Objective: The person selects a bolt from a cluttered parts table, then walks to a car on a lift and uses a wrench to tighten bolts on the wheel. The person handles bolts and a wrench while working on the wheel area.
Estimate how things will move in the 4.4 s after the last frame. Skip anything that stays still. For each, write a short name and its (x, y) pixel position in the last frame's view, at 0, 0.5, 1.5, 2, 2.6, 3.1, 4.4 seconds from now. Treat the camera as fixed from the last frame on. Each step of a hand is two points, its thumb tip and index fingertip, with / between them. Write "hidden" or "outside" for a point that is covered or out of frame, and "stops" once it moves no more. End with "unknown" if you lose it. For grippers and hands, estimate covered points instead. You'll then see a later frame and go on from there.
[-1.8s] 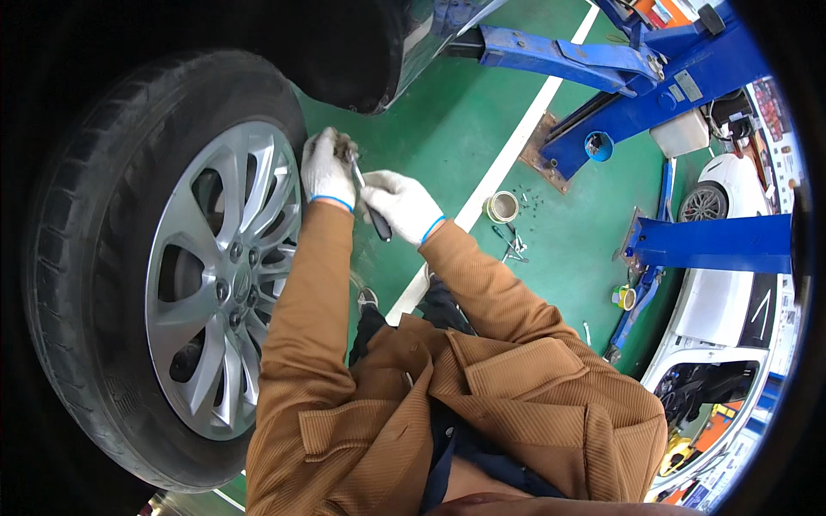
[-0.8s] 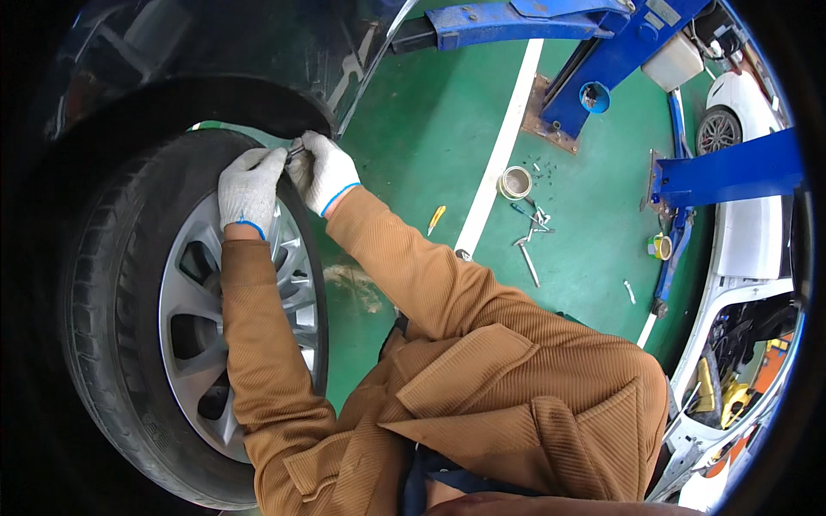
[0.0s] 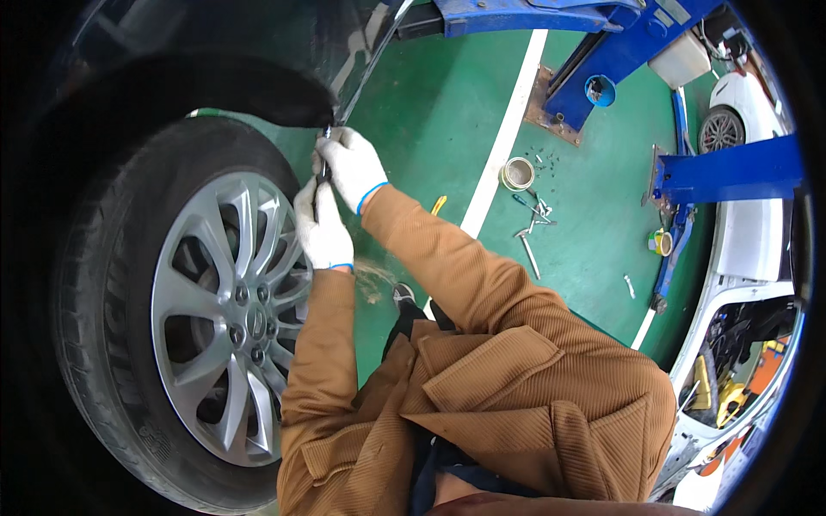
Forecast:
ratchet wrench with black handle: (324, 168) (324, 177) (329, 185) (366, 238) (376, 244) (359, 224) (316, 196)
left hand: (321, 187)/(318, 178) (328, 196)/(319, 179) (328, 216)/(334, 205) (314, 223)/(317, 203) (306, 221)/(310, 201) (307, 212)/(320, 200) (322, 122)/(331, 124)
right hand: (321, 144)/(318, 146) (330, 131)/(321, 133) (326, 131)/(314, 147) (329, 203)/(326, 214) (333, 232)/(346, 239) (336, 229)/(352, 227) (319, 143)/(307, 160)

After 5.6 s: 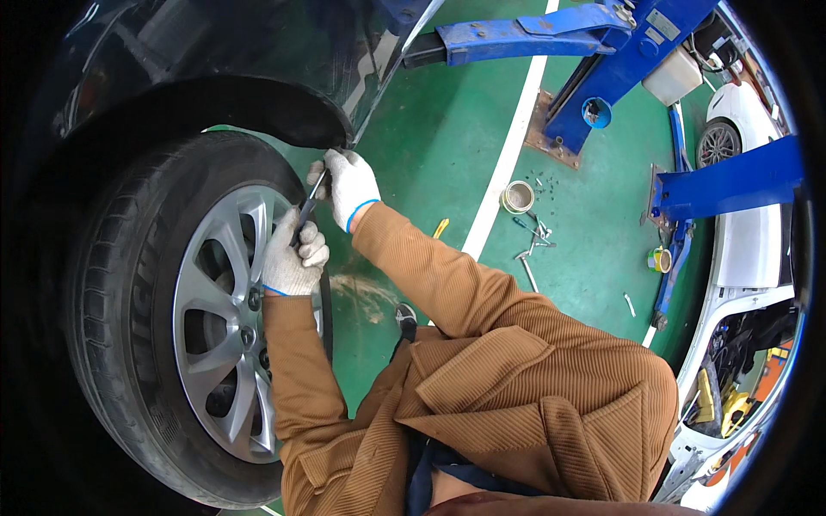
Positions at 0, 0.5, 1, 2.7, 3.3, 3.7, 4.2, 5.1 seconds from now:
left hand: (289, 211)/(304, 212) (307, 214)/(300, 193) (282, 215)/(302, 205) (292, 214)/(319, 209) (317, 219)/(312, 201) (310, 216)/(309, 199) (317, 220)/(315, 207) (306, 215)/(304, 202)

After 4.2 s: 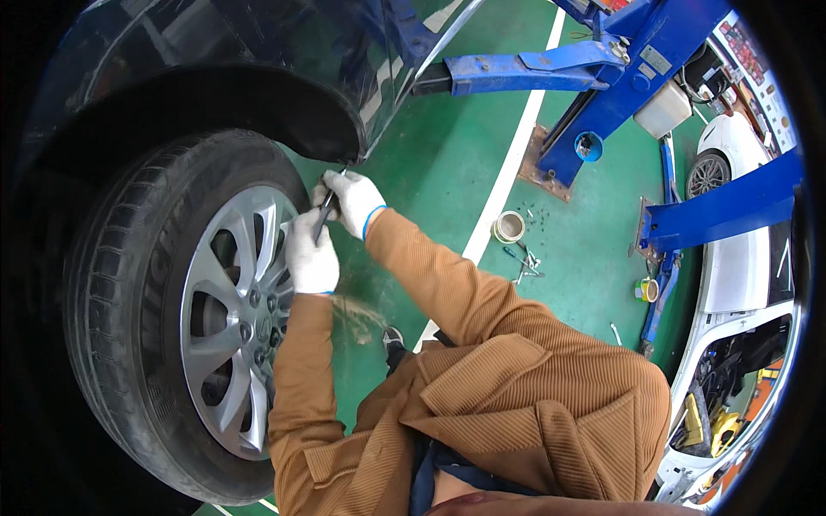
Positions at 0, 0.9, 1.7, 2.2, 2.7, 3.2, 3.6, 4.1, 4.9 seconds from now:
left hand: (322, 227)/(321, 215) (312, 221)/(311, 209) (306, 221)/(324, 212) (318, 221)/(322, 210) (326, 225)/(315, 208) (326, 221)/(327, 205) (306, 216)/(325, 208) (313, 221)/(324, 210) (332, 216)/(324, 195)
right hand: (327, 172)/(321, 182) (334, 167)/(326, 177) (340, 160)/(330, 168) (329, 180)/(328, 191) (333, 179)/(329, 187) (336, 174)/(331, 183) (335, 174)/(329, 180) stops

